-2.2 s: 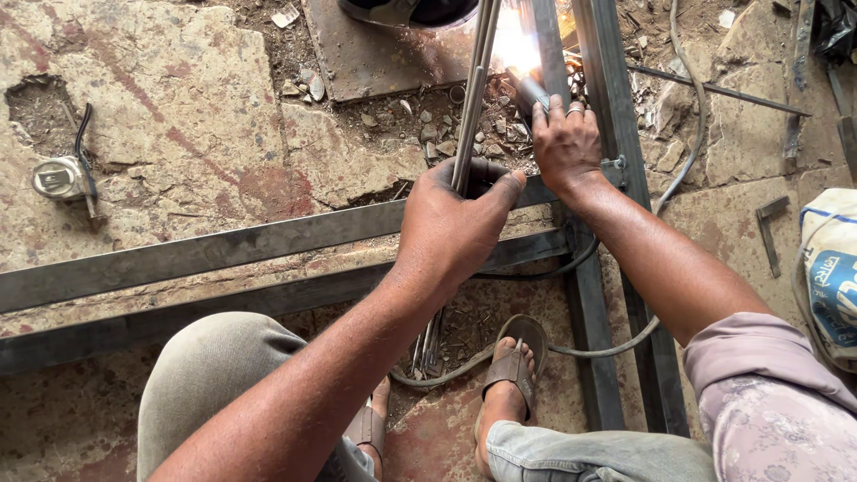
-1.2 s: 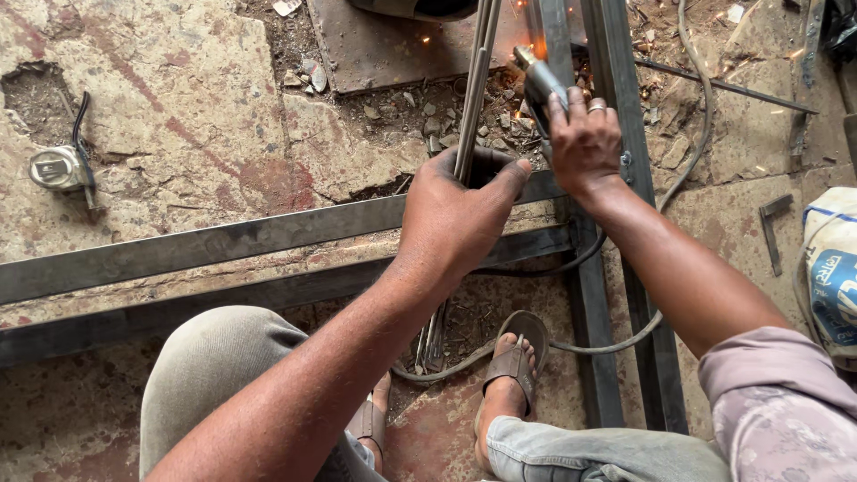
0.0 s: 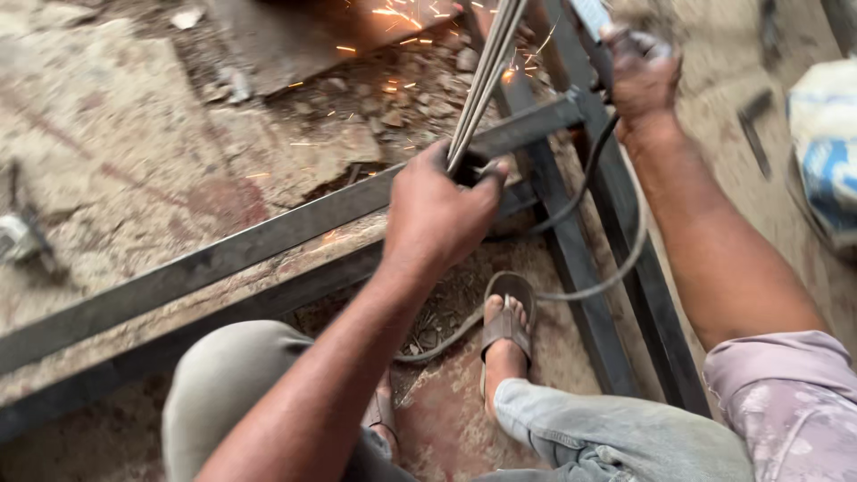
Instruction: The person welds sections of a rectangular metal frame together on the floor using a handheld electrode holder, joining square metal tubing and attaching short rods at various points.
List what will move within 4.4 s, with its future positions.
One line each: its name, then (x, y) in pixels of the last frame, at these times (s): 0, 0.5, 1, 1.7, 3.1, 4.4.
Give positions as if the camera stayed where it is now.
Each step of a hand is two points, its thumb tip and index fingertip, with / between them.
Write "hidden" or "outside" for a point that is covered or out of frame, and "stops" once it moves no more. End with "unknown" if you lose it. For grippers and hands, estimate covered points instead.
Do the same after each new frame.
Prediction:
electrode holder with orange tip and cable: (603, 27) (816, 252) (627, 257) (584, 255) (585, 252) (653, 214)
bundle of welding rods: (462, 145) (796, 279) (565, 167) (512, 197) (518, 221) (510, 217)
left hand: (507, 167)/(481, 171) (853, 318)/(798, 293) (585, 86)/(579, 97) (572, 75)/(565, 86) (582, 78)/(570, 85) (575, 69)/(561, 73)
right hand: (610, 35)/(608, 48) (847, 256)/(824, 243) (603, 292)/(650, 259) (562, 283)/(604, 253) (561, 279)/(604, 254) (629, 240)/(671, 216)

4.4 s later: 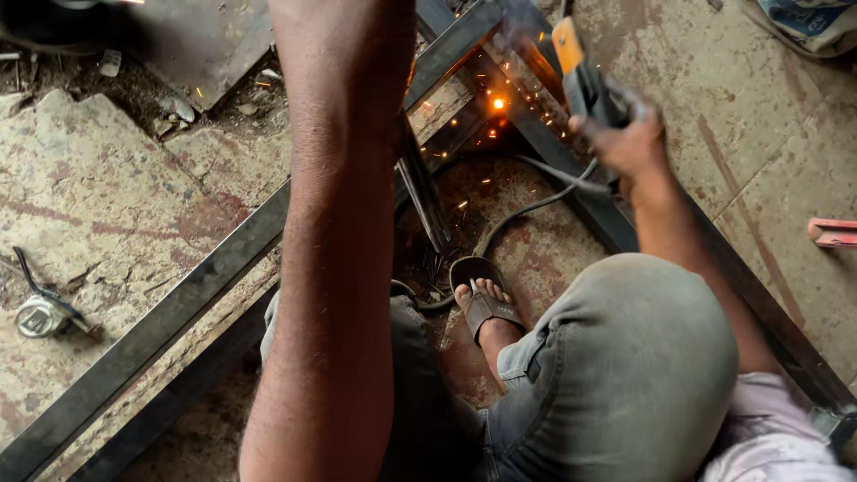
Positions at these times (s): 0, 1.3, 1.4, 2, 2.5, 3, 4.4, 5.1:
electrode holder with orange tip and cable: (587, 88) (541, 36) (541, 31) (541, 40) (544, 23) (542, 40) (545, 42) (544, 30)
bundle of welding rods: (408, 154) (343, 39) (341, 37) (344, 44) (346, 46) (342, 43) (341, 41) (338, 47)
right hand: (572, 125)/(607, 83) (529, 66)/(557, 26) (530, 65)/(558, 28) (527, 69)/(548, 37) (533, 61)/(565, 26) (532, 72)/(560, 38) (533, 77)/(565, 37) (537, 68)/(566, 36)

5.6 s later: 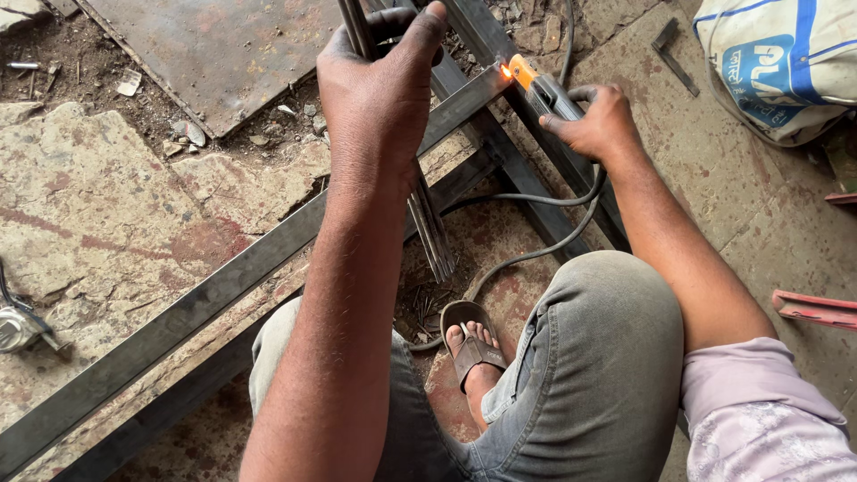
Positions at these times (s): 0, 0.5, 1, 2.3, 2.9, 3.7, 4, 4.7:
electrode holder with orange tip and cable: (550, 96) (552, 102) (553, 91) (554, 95) (548, 109) (788, 77) outside hidden
bundle of welding rods: (375, 87) (377, 89) (373, 94) (372, 96) (374, 93) (411, 105) (510, 69) hidden
left hand: (435, 16)/(418, 25) (436, 15)/(424, 26) (432, 19)/(418, 29) (428, 26)/(412, 36) (429, 25)/(415, 36) (440, 59)/(424, 89) (515, 43)/(530, 72) unknown
right hand: (544, 127)/(573, 103) (543, 130)/(569, 106) (547, 124)/(575, 100) (549, 125)/(575, 104) (543, 133)/(563, 118) (809, 83)/(778, 58) outside/(853, 86) unknown

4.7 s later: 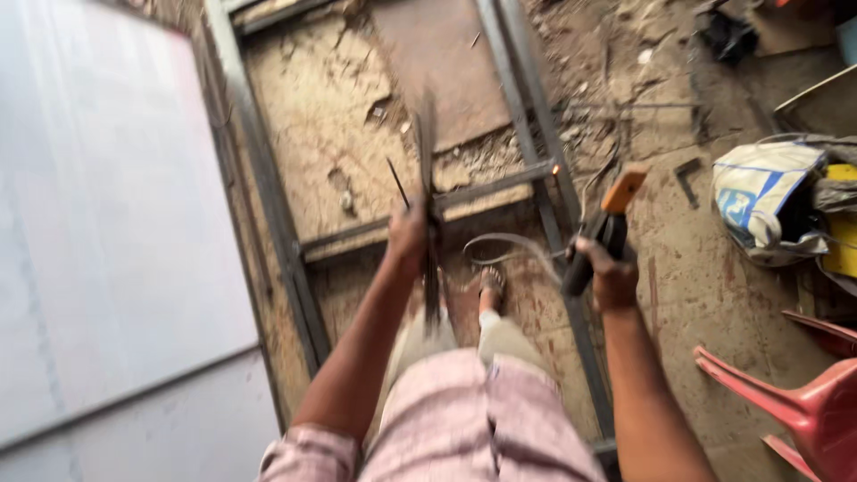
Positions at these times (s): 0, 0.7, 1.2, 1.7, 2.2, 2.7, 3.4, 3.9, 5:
electrode holder with orange tip and cable: (605, 230) (464, 341) (471, 351) (479, 340) (647, 345) (573, 265) (420, 29) (498, 79) (497, 19)
bundle of welding rods: (428, 214) (264, 290) (222, 344) (158, 345) (49, 426) (174, 339) (202, 87) (270, 22) (419, 45)
single welding electrode: (399, 185) (328, 300) (294, 330) (335, 293) (458, 239) (592, 180) (346, 0) (464, 1) outside
left hand: (416, 189)/(433, 204) (199, 288)/(234, 285) (157, 341)/(198, 340) (89, 359)/(139, 355) outside/(37, 425) (156, 306)/(176, 322) (229, 102)/(215, 98) (292, 15)/(292, 19) (439, 45)/(429, 56)
right hand: (586, 238)/(587, 224) (464, 373)/(449, 340) (453, 368)/(456, 363) (463, 364)/(471, 348) (627, 340)/(625, 336) (561, 269)/(561, 270) (411, 51)/(433, 44) (489, 76)/(495, 84) (483, 44)/(516, 12)

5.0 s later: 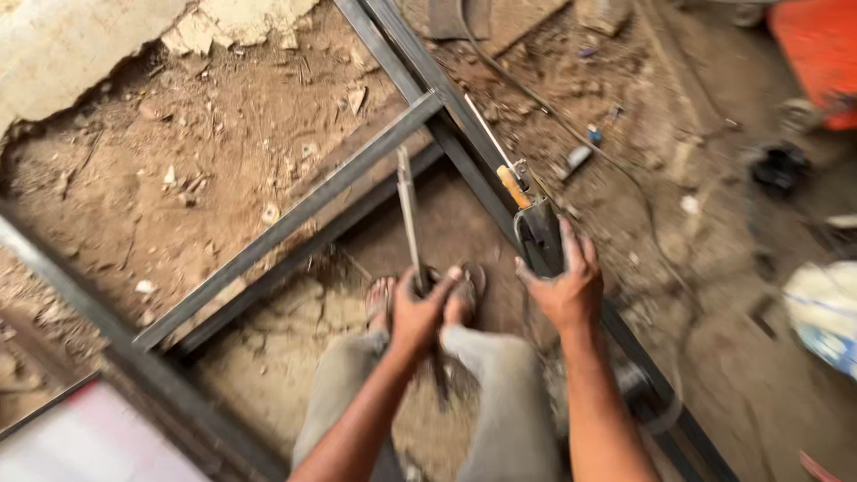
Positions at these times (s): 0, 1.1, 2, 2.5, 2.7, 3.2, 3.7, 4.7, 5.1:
electrode holder with orange tip and cable: (534, 228) (489, 188) (442, 171) (438, 167) (438, 168) (451, 170) (439, 170) (451, 167) (450, 169)
bundle of welding rods: (420, 274) (389, 206) (395, 201) (397, 204) (398, 207) (394, 207) (392, 203) (400, 201) (402, 203)
single welding electrode: (487, 131) (441, 136) (398, 120) (395, 116) (394, 118) (407, 119) (397, 117) (404, 116) (406, 116)
left hand: (454, 275)/(438, 284) (417, 195)/(412, 196) (422, 192)/(407, 197) (423, 192)/(409, 200) (423, 192)/(408, 199) (419, 190)/(403, 198) (418, 187)/(402, 197) (429, 193)/(410, 200) (430, 194)/(411, 202)
right hand: (519, 264)/(564, 220) (470, 203)/(500, 178) (432, 196)/(456, 159) (432, 194)/(452, 156) (432, 194)/(451, 155) (437, 195)/(462, 162) (435, 197)/(452, 159) (436, 194)/(467, 160) (434, 194)/(467, 161)

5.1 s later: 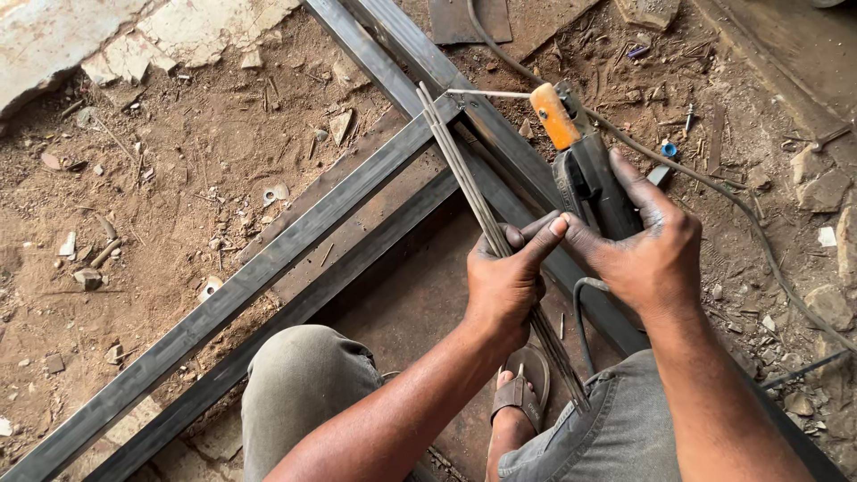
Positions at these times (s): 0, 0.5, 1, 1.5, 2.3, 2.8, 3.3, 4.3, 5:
electrode holder with orange tip and cable: (587, 174) (581, 176) (613, 181) (585, 176) (589, 175) (584, 173) (589, 177) (589, 175) (581, 176)
single welding electrode: (489, 92) (487, 93) (521, 98) (496, 93) (505, 96) stops
right hand: (561, 224)/(618, 154) (557, 226)/(613, 155) (595, 202)/(621, 163) (565, 217)/(618, 163) (566, 221)/(617, 163) (561, 218)/(610, 161) stops

